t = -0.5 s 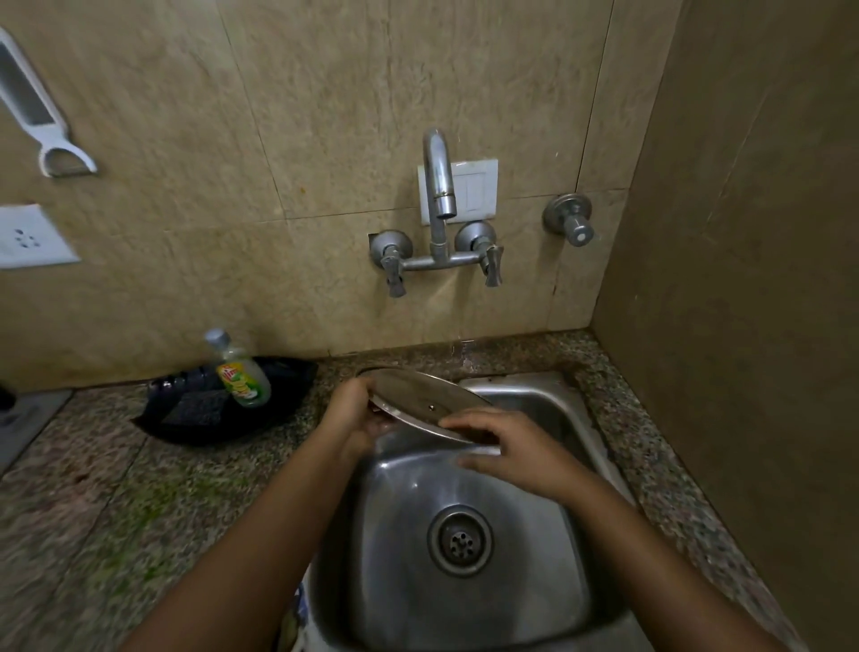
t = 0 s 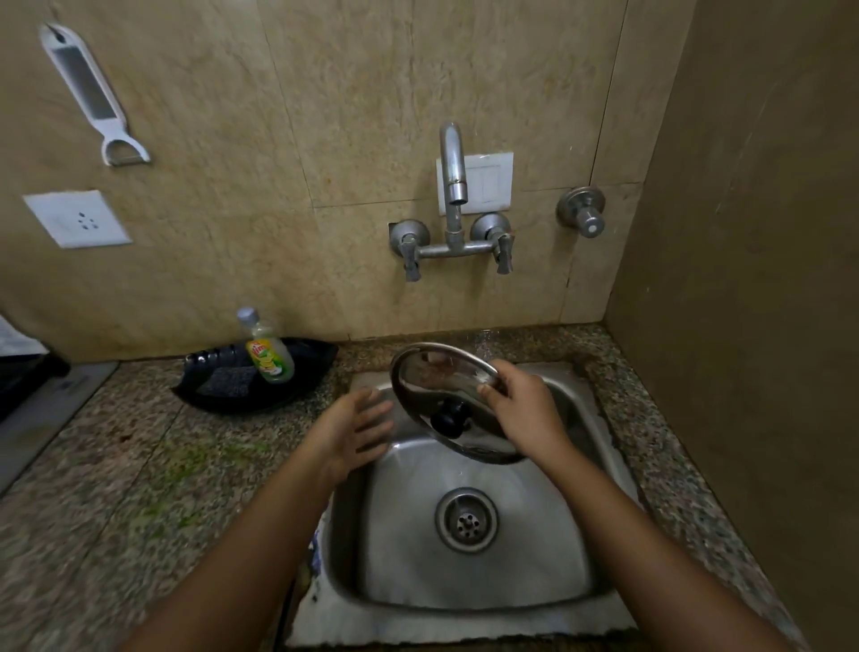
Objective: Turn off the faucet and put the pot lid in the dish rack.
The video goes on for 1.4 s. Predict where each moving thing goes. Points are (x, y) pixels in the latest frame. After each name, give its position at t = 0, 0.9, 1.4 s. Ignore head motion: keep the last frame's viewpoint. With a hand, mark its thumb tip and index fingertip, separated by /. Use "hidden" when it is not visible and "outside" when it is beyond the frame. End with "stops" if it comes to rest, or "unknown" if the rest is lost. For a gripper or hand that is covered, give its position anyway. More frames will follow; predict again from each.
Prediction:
steel pot lid with black knob: (458, 405) outside outside
left hand: (373, 392)/(390, 394) outside outside
right hand: (478, 384)/(475, 382) outside outside

